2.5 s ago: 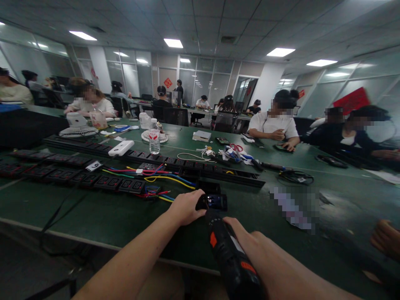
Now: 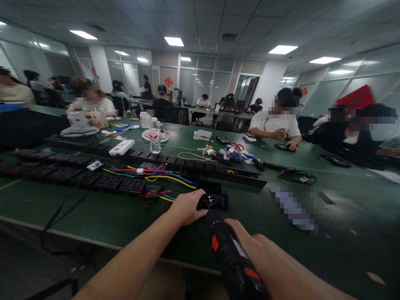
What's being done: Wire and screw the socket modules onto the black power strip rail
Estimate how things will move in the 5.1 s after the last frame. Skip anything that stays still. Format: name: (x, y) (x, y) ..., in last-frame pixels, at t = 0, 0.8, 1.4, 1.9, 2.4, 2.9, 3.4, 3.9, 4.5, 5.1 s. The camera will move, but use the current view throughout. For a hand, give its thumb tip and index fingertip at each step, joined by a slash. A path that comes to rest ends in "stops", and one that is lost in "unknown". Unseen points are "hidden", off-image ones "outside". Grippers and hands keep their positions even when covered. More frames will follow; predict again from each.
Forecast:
right hand: (237, 293)/(218, 235) (242, 284)/(223, 236) (237, 287)/(221, 226) (240, 289)/(221, 226) (242, 287)/(222, 228) (240, 287)/(222, 229) (241, 291)/(223, 226) (237, 292)/(222, 224) stops

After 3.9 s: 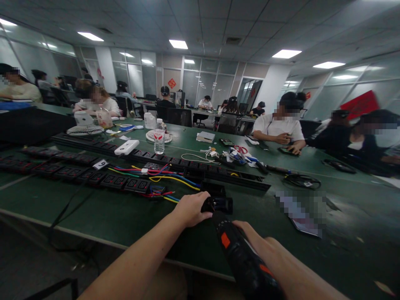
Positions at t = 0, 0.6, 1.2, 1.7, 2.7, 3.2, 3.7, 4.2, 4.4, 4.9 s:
right hand: (246, 295)/(228, 227) (248, 296)/(229, 228) (246, 294)/(229, 230) (248, 296)/(229, 227) (250, 298)/(230, 227) (252, 298)/(230, 229) (254, 299)/(230, 229) outside/(232, 232) outside/(232, 232) outside/(229, 236)

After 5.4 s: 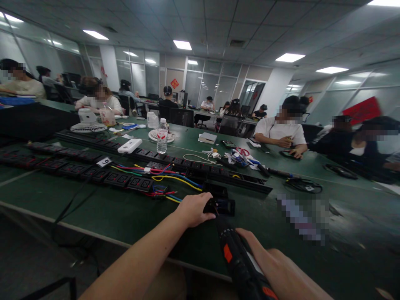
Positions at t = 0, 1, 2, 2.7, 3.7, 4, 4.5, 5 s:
black and orange cordless screwdriver: (246, 267) (246, 267) (246, 266) (246, 264) hidden hidden (265, 233) (267, 232)
right hand: outside/(233, 235) outside/(232, 235) outside/(233, 236) (256, 288)/(235, 244) unknown

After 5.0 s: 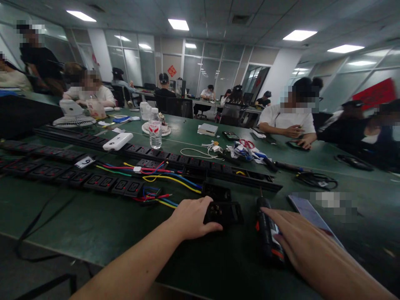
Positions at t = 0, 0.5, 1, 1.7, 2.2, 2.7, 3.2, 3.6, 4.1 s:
small black socket module: (225, 213) (213, 212) (217, 214) (214, 215) (214, 216) (215, 216) (217, 217) (215, 219) (214, 219)
left hand: (222, 227)/(212, 206) (214, 217)/(212, 205) (203, 208)/(208, 208) (204, 207)/(207, 209) (204, 207)/(206, 209) (204, 210)/(206, 214) (204, 214)/(208, 211) (204, 212)/(207, 214) (205, 210)/(207, 211)

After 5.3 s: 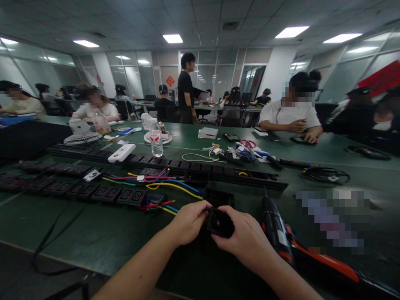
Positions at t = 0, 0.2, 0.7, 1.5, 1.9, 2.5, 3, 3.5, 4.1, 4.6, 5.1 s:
small black socket module: (221, 223) (222, 225) (223, 226) (217, 220) (227, 222) (225, 226) (231, 224) (235, 238) (238, 227) (228, 221) (227, 221)
left hand: (207, 212)/(215, 214) (208, 212)/(214, 216) (205, 219)/(212, 217) (206, 213)/(209, 216) (216, 222)/(214, 218) (215, 217)/(216, 218) (204, 203)/(207, 204) (200, 205)/(201, 206) (204, 224)/(207, 223) (212, 232)/(216, 227) (207, 221)/(211, 217)
right hand: (218, 234)/(216, 214) (220, 235)/(219, 217) (227, 237)/(220, 219) (214, 225)/(214, 213) (226, 228)/(225, 216) (218, 235)/(222, 217) (225, 232)/(223, 212) (228, 210)/(215, 229) (233, 235)/(232, 213) (234, 229)/(225, 209) (231, 230)/(226, 209)

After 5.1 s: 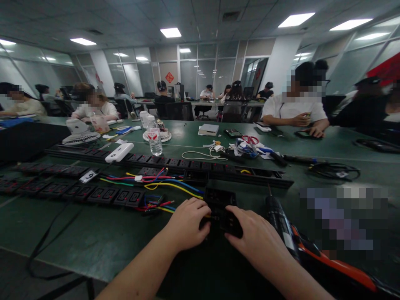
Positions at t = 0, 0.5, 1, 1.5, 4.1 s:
black and orange cordless screwdriver: (299, 247) (299, 247) (299, 247) (299, 247) (308, 263)
small black socket module: (228, 223) (225, 224) (223, 225) (219, 227) (228, 224)
left hand: (207, 223)/(211, 218) (206, 221)/(208, 223) (206, 223)/(209, 225) (200, 228)/(207, 225) (210, 243)/(208, 243)
right hand: (232, 232)/(227, 210) (227, 235)/(220, 211) (225, 234)/(216, 212) (220, 237)/(211, 215) (310, 271)/(277, 256)

